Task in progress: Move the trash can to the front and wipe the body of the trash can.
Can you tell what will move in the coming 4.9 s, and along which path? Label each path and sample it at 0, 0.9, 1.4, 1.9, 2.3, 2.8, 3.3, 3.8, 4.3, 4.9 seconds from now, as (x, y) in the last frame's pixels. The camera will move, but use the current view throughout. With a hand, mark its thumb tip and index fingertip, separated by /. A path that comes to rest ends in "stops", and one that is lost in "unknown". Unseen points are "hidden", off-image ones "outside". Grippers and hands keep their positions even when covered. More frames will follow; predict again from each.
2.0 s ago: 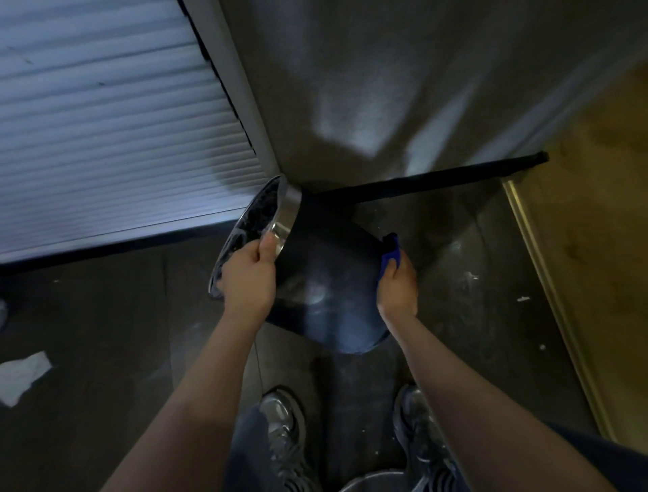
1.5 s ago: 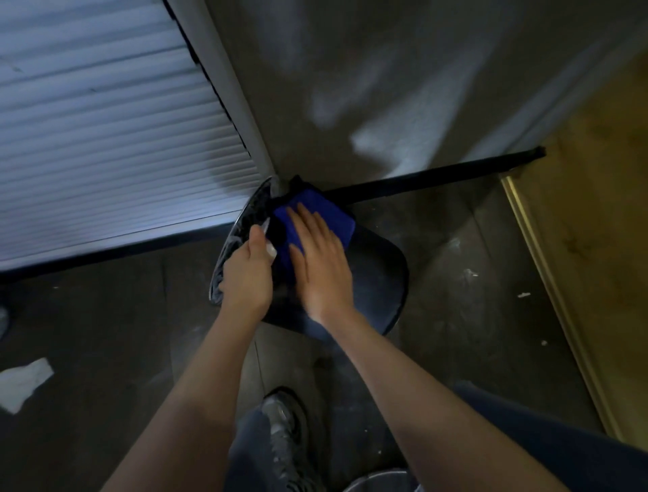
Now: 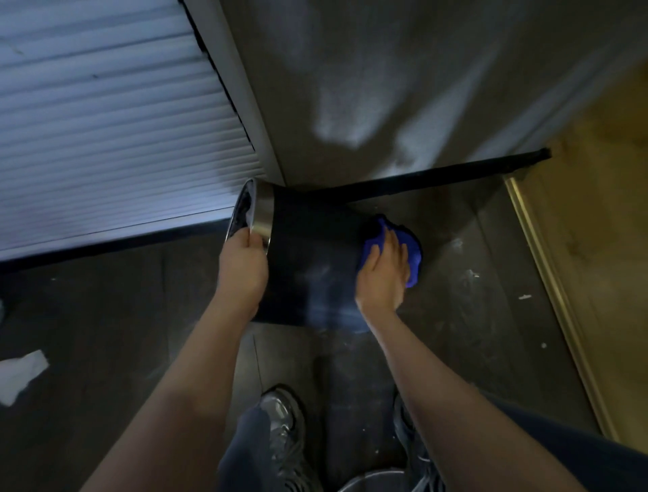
black trash can with silver rim: (312, 262) (312, 262) (313, 260) (316, 266) (310, 277) (311, 273) (313, 270) (317, 258) (313, 278) (310, 276)
blue cloth with black trim: (393, 251) (389, 261) (365, 264) (340, 203) (298, 187) (313, 246) (394, 268) (406, 259) (388, 254) (386, 257)
left hand: (262, 234)/(275, 240) (254, 236)/(271, 243) (258, 233)/(273, 245) (280, 238)/(289, 251) (268, 243)/(284, 278) (252, 238)/(265, 270) (259, 224)/(265, 264) (276, 273)/(275, 283) (277, 233)/(276, 259) (245, 249)/(256, 263)
right hand: (377, 246)/(389, 227) (365, 261)/(378, 238) (334, 283)/(338, 256) (332, 196)/(333, 182) (300, 181)/(298, 176) (281, 279)/(282, 240) (388, 259)/(395, 248) (397, 251)/(404, 238) (393, 251)/(388, 250) (369, 255)/(375, 236)

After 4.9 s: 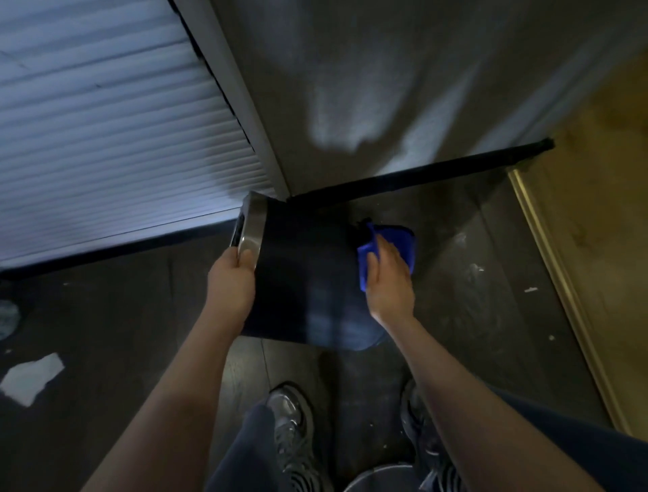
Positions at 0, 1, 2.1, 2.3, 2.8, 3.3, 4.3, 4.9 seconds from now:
black trash can with silver rim: (312, 274) (310, 284) (323, 271) (324, 266) (331, 258) (324, 258) (314, 270) (310, 259)
blue cloth with black trim: (388, 254) (321, 196) (417, 280) (414, 266) (326, 231) (400, 264) (383, 226) (371, 218)
left hand: (248, 249)/(259, 263) (280, 265)/(268, 290) (271, 273)/(270, 293) (289, 249)/(296, 268) (270, 238)/(288, 247) (263, 228)/(275, 238) (257, 251)/(268, 248) (253, 251)/(265, 261)
right hand: (371, 252)/(376, 233) (322, 195)/(319, 203) (421, 282)/(419, 277) (419, 267)/(419, 259) (308, 255)/(304, 221) (375, 256)/(392, 236) (361, 230)/(368, 207) (369, 214)/(366, 205)

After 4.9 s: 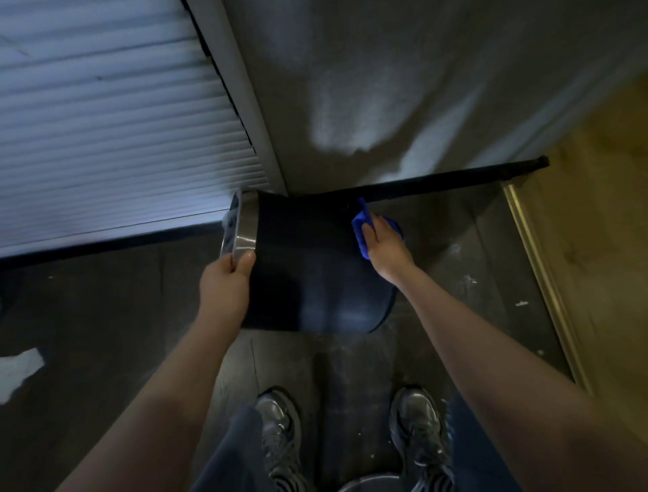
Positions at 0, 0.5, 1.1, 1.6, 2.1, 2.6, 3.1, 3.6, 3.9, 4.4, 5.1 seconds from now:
black trash can with silver rim: (307, 264) (298, 277) (304, 274) (296, 281) (302, 279) (306, 276) (304, 278) (310, 272) (312, 277) (328, 276) (335, 273)
blue cloth with black trim: (369, 225) (340, 251) (375, 284) (355, 228) (376, 273) (282, 270) (353, 288) (380, 266) (365, 229) (400, 257) (400, 293)
left hand: (250, 253)/(261, 265) (229, 260)/(237, 261) (236, 249)/(242, 252) (230, 258)/(236, 257) (237, 250)/(240, 256) (234, 249)/(236, 253) (241, 243)/(240, 250) (249, 241)/(254, 246) (248, 260)/(257, 267) (293, 243)/(291, 252) (296, 232)/(294, 238)
right hand: (367, 222)/(364, 212) (318, 263)/(319, 238) (347, 303)/(362, 273) (344, 224)/(343, 218) (354, 283)/(366, 255) (256, 312)/(250, 273) (313, 310)/(324, 270) (361, 275)/(374, 255) (368, 228)/(368, 233) (403, 256)/(401, 260) (371, 308)/(381, 283)

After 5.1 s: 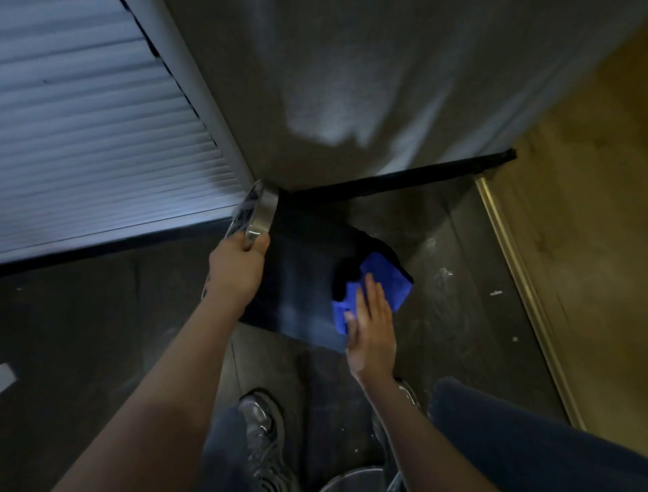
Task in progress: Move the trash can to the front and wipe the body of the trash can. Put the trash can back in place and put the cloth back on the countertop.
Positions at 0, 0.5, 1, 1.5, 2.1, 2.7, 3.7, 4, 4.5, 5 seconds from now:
black trash can with silver rim: (302, 272) (305, 254) (282, 246) (272, 230) (277, 235) (252, 284) stops
blue cloth with black trim: (372, 289) (398, 246) (374, 243) (349, 259) (359, 238) (328, 143) hidden hidden hidden hidden
left hand: (263, 232)/(263, 239) (274, 301)/(274, 299) (284, 259)/(280, 262) (307, 280)/(312, 281) (319, 289)/(310, 258) (214, 122)/(285, 151) unknown
right hand: (343, 305)/(354, 280) (388, 250)/(397, 231) (374, 239)/(369, 232) (353, 250)/(344, 245) (363, 224)/(353, 216) (390, 139)/(333, 114) (211, 95)/outside unknown

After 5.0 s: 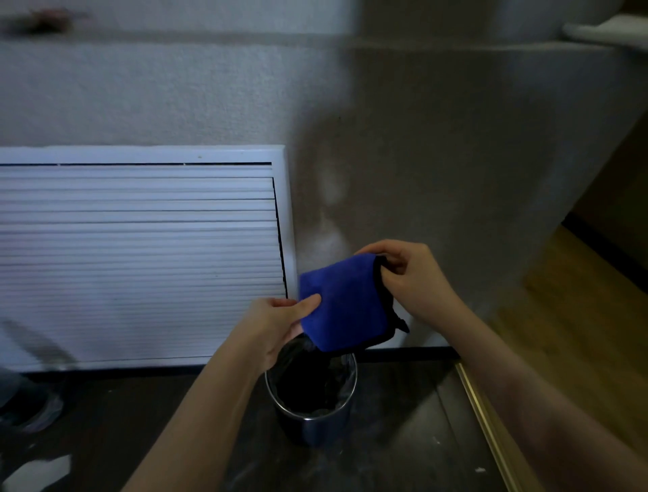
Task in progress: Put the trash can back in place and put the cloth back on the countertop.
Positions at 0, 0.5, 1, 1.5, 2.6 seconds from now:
blue cloth with black trim: (346, 302) (349, 282) (342, 251) (334, 178) (334, 23)
left hand: (321, 299)/(316, 303) (301, 261)/(311, 251) (316, 244)/(296, 200) (308, 188)/(291, 133) (296, 42)/(322, 34)
right hand: (365, 262)/(352, 254) (381, 259)/(367, 242) (374, 240)/(378, 207) (363, 182)/(358, 133) (378, 51)/(353, 32)

